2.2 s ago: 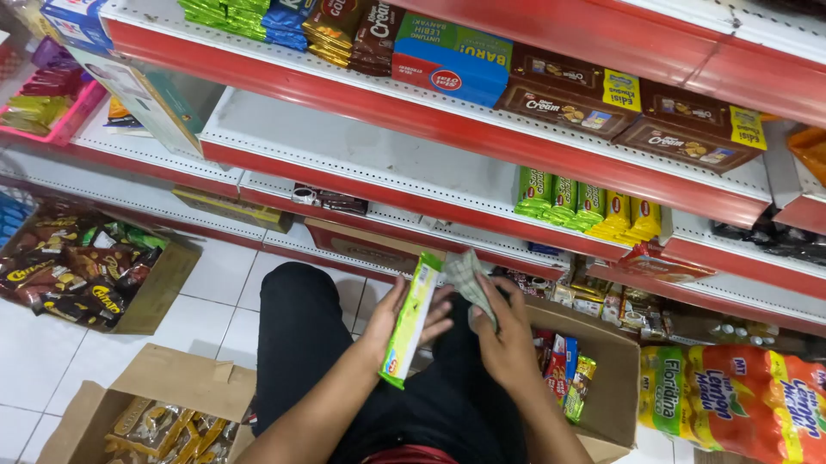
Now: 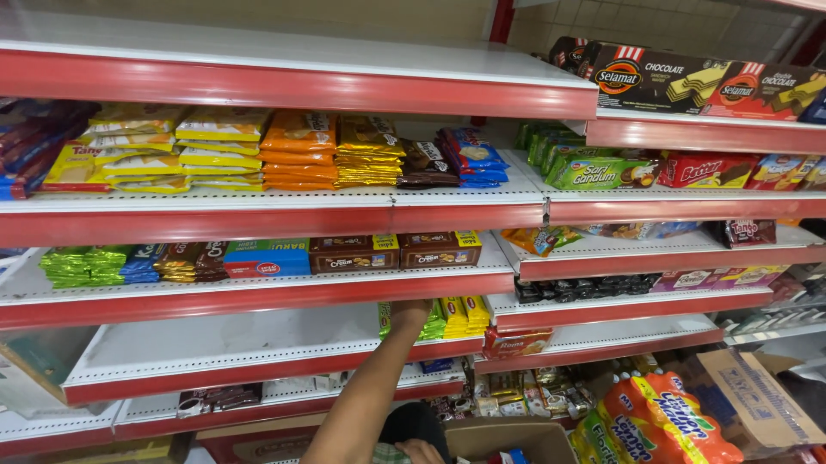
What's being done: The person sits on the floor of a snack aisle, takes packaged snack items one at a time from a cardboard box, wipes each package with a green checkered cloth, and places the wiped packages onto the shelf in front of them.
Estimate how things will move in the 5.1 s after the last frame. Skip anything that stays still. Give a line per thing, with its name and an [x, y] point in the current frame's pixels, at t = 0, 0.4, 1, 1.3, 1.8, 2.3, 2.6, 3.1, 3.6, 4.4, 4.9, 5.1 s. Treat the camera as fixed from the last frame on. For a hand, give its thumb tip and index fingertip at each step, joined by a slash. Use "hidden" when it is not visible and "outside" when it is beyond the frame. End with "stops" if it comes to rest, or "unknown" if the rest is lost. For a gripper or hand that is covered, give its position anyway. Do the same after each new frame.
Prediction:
green checkered cloth: hidden [386, 459] [388, 458] [387, 454] [419, 438] [463, 418] [483, 420] [479, 426] [480, 426] [461, 415] outside outside
green Sari Gandum biscuit packet: hidden hidden hidden hidden hidden hidden hidden hidden hidden [525, 450] [370, 439] outside
left hand: [433, 294]/[423, 282] [438, 307]/[422, 280] [443, 308]/[427, 277] [428, 286]/[419, 278] [440, 333]/[437, 326] [463, 426]/[458, 399] [481, 433]/[474, 410] [479, 435]/[470, 411] [482, 433]/[472, 412] [462, 425]/[448, 399] [358, 437]/[366, 427] outside/[316, 459]

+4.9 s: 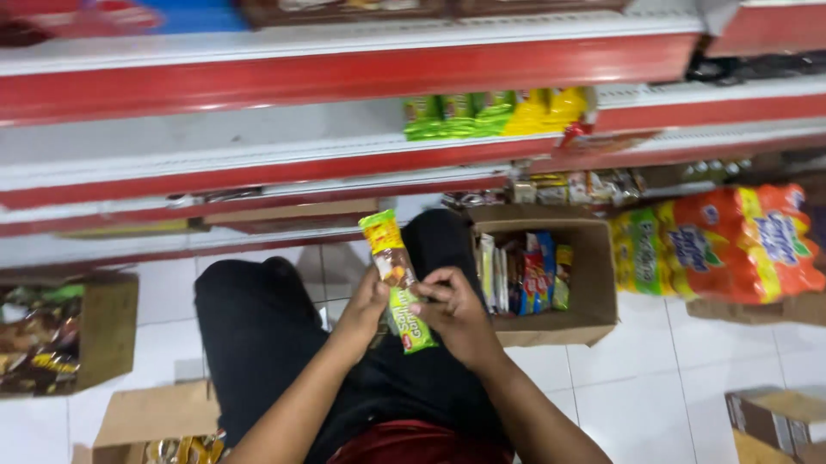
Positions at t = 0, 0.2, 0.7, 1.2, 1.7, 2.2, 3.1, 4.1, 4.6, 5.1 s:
green checkered cloth: [385, 322] [353, 298] [359, 315] [324, 278] [350, 366] [311, 317] [419, 268] [405, 260] [403, 265] [509, 228]
green Sari Gandum biscuit packet: [398, 281] [322, 307] [302, 328] [338, 351] [295, 304] [316, 326] [386, 181] hidden hidden [409, 86]
left hand: [384, 281]/[393, 263] [324, 300]/[338, 287] [308, 321]/[320, 302] [342, 343]/[340, 288] [283, 292]/[284, 263] [256, 306]/[338, 278] [400, 207]/[387, 173] [468, 119]/[453, 59] [469, 122]/[456, 85] [509, 256]/[499, 207]
right hand: [416, 308]/[428, 282] [359, 325]/[366, 295] [356, 329]/[351, 307] [357, 298]/[319, 270] [390, 358]/[351, 349] [351, 346]/[310, 321] [440, 289]/[426, 258] [429, 278]/[420, 254] [431, 280]/[423, 255] [509, 275]/[501, 249]

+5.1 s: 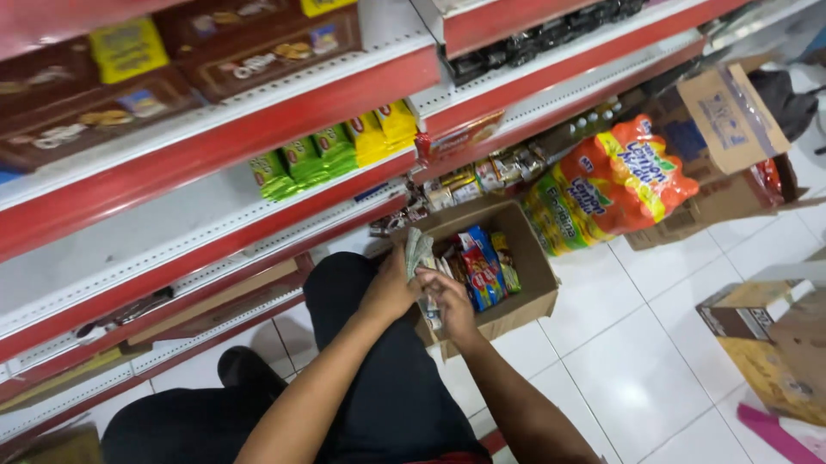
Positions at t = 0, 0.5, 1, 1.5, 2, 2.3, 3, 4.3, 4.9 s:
green checkered cloth: [417, 251] [437, 262] [436, 258] [434, 260] [437, 256] [409, 247] [282, 381] [241, 364] [276, 349]
green Sari Gandum biscuit packet: [505, 262] [505, 262] [479, 254] [478, 256] [482, 255] [466, 245] [264, 417] [279, 433] [249, 411]
left hand: [425, 276]/[402, 236] [421, 279]/[425, 247] [423, 273]/[423, 246] [421, 276]/[422, 248] [424, 271]/[424, 244] [408, 267]/[395, 237] [269, 409]/[269, 378] [271, 417]/[271, 365] [240, 398]/[240, 359]
right hand: [438, 291]/[423, 270] [477, 275]/[482, 272] [472, 271]/[474, 268] [473, 274]/[478, 271] [470, 276]/[473, 278] [464, 250]/[466, 251] [302, 373]/[312, 349] [286, 374]/[239, 370] [300, 365]/[277, 343]

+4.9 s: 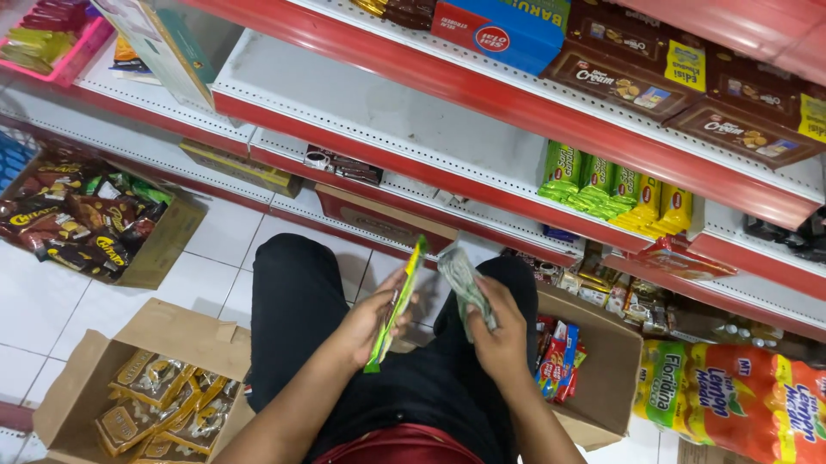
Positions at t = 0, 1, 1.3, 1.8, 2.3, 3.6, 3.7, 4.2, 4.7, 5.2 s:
green checkered cloth: [465, 284] [425, 374] [476, 355] [486, 289] [477, 288] [541, 277] [569, 275] [572, 300] [581, 297] [584, 296]
green Sari Gandum biscuit packet: [396, 304] [426, 277] [479, 263] [545, 181] hidden hidden hidden hidden hidden hidden
left hand: [396, 290]/[410, 264] [416, 265]/[423, 263] [469, 236]/[477, 238] [553, 160]/[548, 146] [567, 137]/[553, 114] [565, 219]/[554, 210] [577, 267]/[567, 239] [558, 312]/[575, 282] [569, 310]/[586, 284] [572, 309]/[590, 282]
right hand: [470, 309]/[471, 280] [453, 390]/[422, 338] [502, 377]/[478, 327] [500, 308]/[502, 284] [482, 297]/[488, 280] [541, 298]/[551, 285] [564, 297]/[565, 283] [534, 354]/[530, 354] [510, 357]/[517, 363] [529, 352]/[532, 363]

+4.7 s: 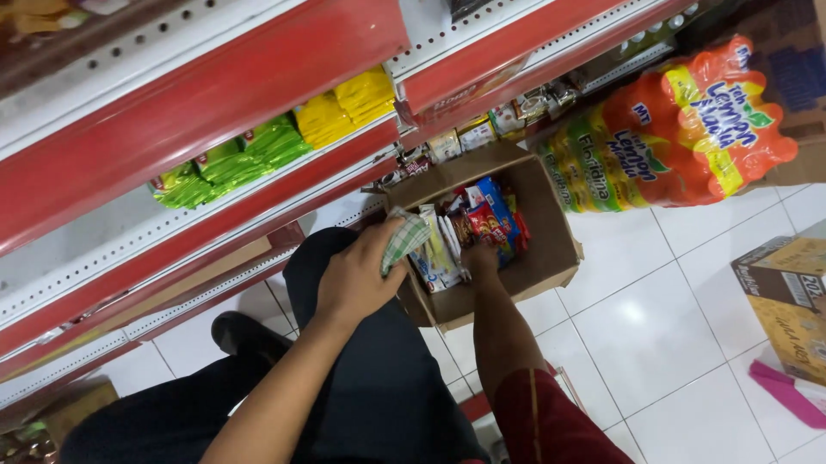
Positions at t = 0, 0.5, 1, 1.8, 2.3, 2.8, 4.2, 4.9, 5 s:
green checkered cloth: [404, 237] [409, 231] [351, 225] [233, 394] [249, 363] outside outside [272, 318] [275, 321]
red and blue Slai O'lai biscuit packet: hidden hidden [452, 227] [191, 457] outside [168, 451] [128, 415] [160, 179] [167, 169]
left hand: [402, 263]/[399, 217] [406, 257]/[403, 208] [362, 255]/[366, 229] [225, 430]/[204, 391] [179, 454]/[155, 392] [128, 435]/[158, 384] [120, 385]/[148, 337] [179, 172]/[129, 146] [190, 164]/[136, 126]
right hand: [463, 246]/[476, 241] [470, 236]/[482, 239] [455, 239]/[462, 232] [236, 426]/[232, 400] [259, 377]/[243, 336] outside [276, 463]/[195, 452] [305, 325]/[284, 306] [303, 325]/[284, 306]

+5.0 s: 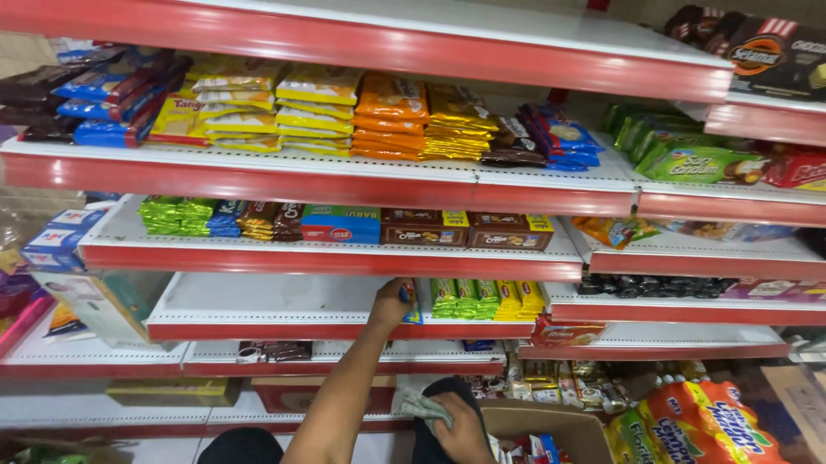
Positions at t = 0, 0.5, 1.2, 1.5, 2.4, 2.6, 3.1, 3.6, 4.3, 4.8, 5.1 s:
green checkered cloth: [422, 407] [425, 408] [424, 406] [454, 392] [520, 409] [525, 411] [523, 413] [516, 389] [390, 429] [375, 442] [396, 429]
red and blue Slai O'lai biscuit packet: hidden hidden hidden hidden hidden hidden hidden [538, 463] [362, 461] outside [340, 463]
left hand: [415, 304]/[408, 279] [417, 308]/[411, 283] [420, 302]/[413, 282] [417, 325]/[408, 310] [512, 423]/[515, 392] [516, 424]/[519, 392] [518, 424]/[518, 395] [513, 401]/[504, 373] [375, 446]/[374, 429] [342, 457]/[364, 428] [329, 446]/[363, 416]
right hand: [439, 419]/[432, 399] [440, 420]/[435, 401] [439, 419]/[433, 400] [461, 410]/[464, 390] outside outside outside outside outside outside/[382, 421] [402, 451]/[400, 420]

